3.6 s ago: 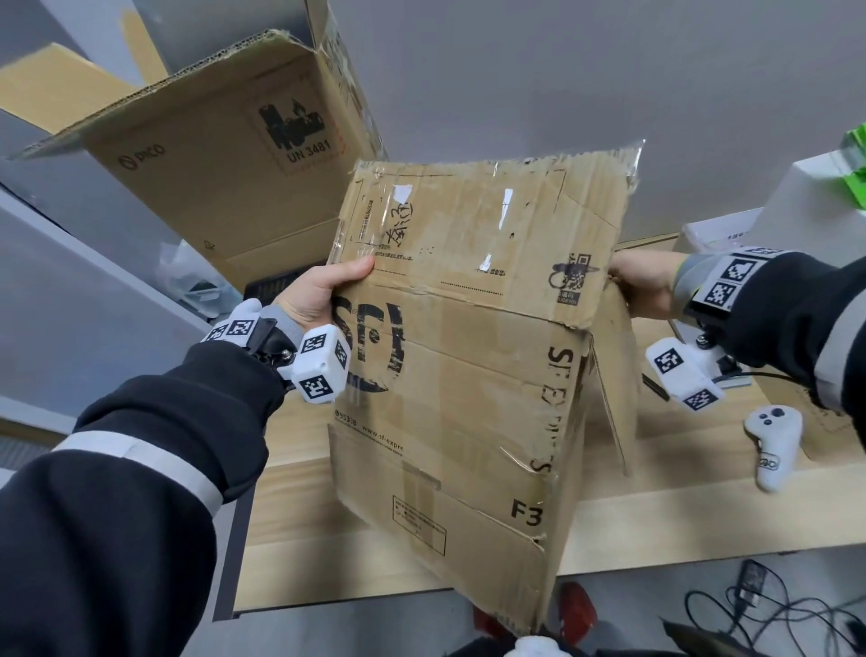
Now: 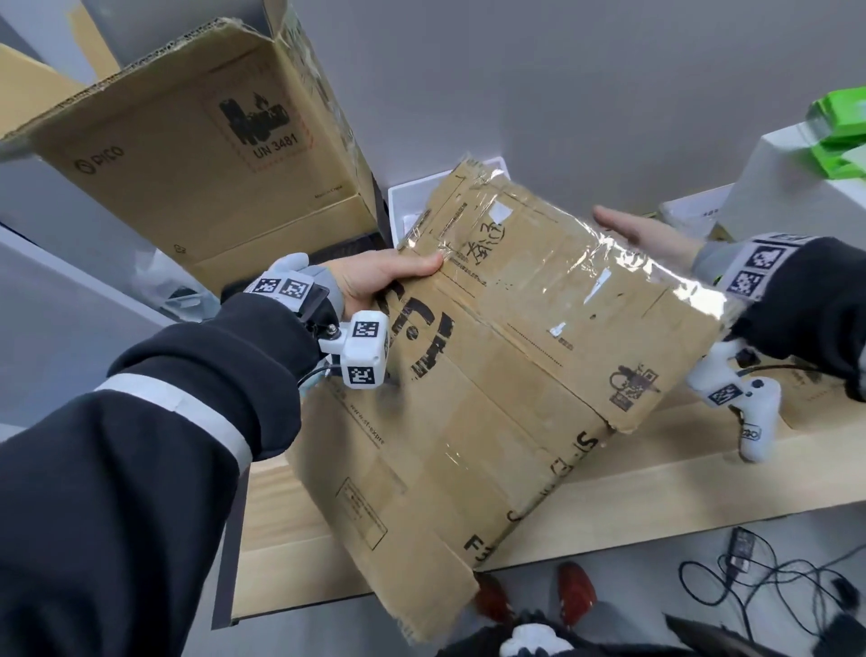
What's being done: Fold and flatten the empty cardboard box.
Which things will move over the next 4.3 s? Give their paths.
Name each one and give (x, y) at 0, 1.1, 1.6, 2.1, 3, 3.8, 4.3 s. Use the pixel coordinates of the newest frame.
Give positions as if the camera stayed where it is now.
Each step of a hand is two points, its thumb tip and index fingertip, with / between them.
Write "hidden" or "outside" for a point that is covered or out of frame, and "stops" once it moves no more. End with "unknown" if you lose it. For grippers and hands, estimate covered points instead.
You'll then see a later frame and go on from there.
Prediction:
brown SF Express cardboard box: (487, 379) (554, 447) (541, 463) (531, 479) (520, 484) stops
slim white product box: hidden (369, 374) (369, 374) (369, 374) (358, 377) (389, 373) (391, 363)
left hand: (445, 268)/(457, 287) (477, 421)/(452, 405) (477, 427)/(452, 411) (485, 486)/(454, 465) (363, 424)/(363, 397) (386, 385)/(389, 368) (402, 402)/(397, 373)
right hand: (593, 209)/(582, 218) (649, 385)/(630, 371) (636, 429)/(634, 415) (606, 438)/(616, 410) (563, 459)/(565, 439) stops

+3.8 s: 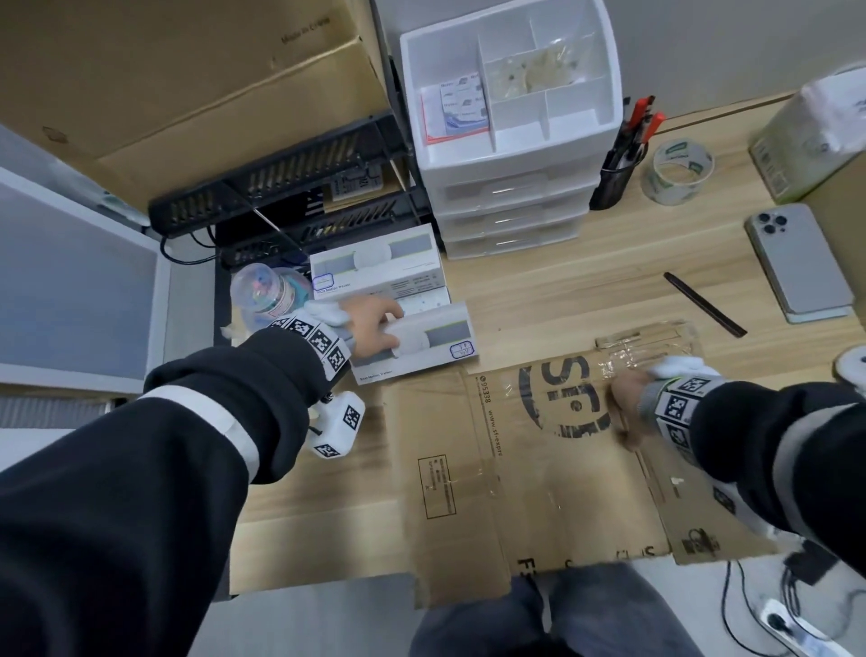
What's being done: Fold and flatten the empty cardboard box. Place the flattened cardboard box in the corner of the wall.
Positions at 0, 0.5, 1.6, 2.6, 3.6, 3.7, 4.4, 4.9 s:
brown SF Express cardboard box: (562, 461) (563, 459) (564, 463) (569, 500) outside outside outside outside
slim white product box: (413, 344) (415, 329) (400, 318) (401, 323) hidden hidden hidden hidden
left hand: (396, 337)/(399, 312) (419, 361)/(411, 323) (404, 357)/(391, 345) (515, 477)/(496, 429) outside outside outside unknown
right hand: (621, 433)/(627, 405) (624, 437)/(625, 413) (629, 436)/(626, 407) (609, 437)/(618, 413) outside/(140, 644) outside outside outside

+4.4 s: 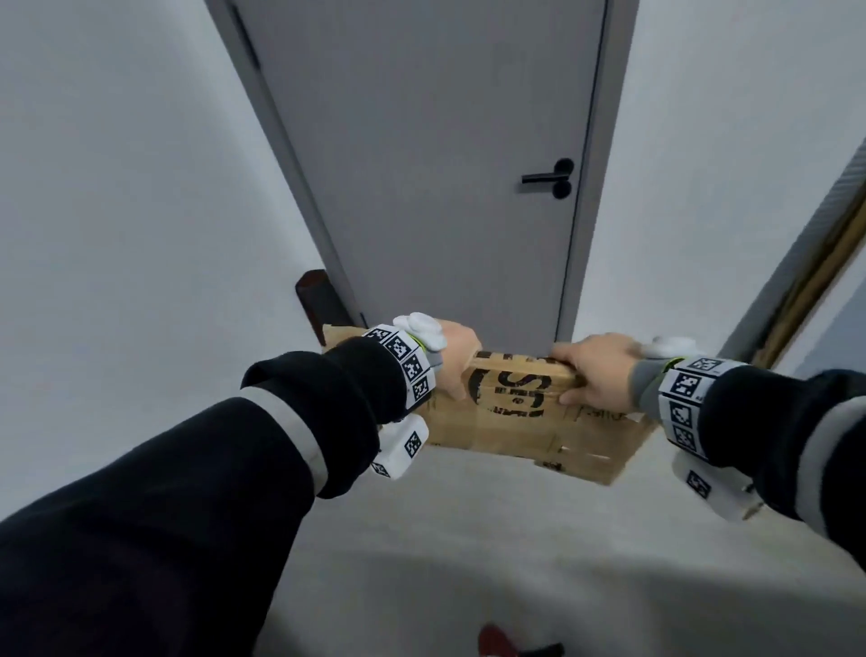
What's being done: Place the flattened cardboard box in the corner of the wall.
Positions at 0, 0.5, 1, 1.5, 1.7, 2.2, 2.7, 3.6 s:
brown SF Express cardboard box: (503, 406) (247, 398) (170, 407) (157, 490) (166, 518) (192, 539) (215, 559) (234, 565)
left hand: (463, 398)/(454, 381) (178, 435)/(167, 413) (89, 468)/(91, 469) (108, 557)/(111, 551) (126, 586)/(129, 574) (148, 593)/(153, 587) (173, 618)/(172, 613) (196, 614)/(195, 620)
right hand: (554, 398)/(550, 372) (275, 365)/(264, 353) (211, 366)/(205, 364) (200, 441)/(196, 446) (210, 467)/(205, 471) (238, 491)/(222, 493) (241, 525)/(233, 523) (250, 529)/(237, 529)

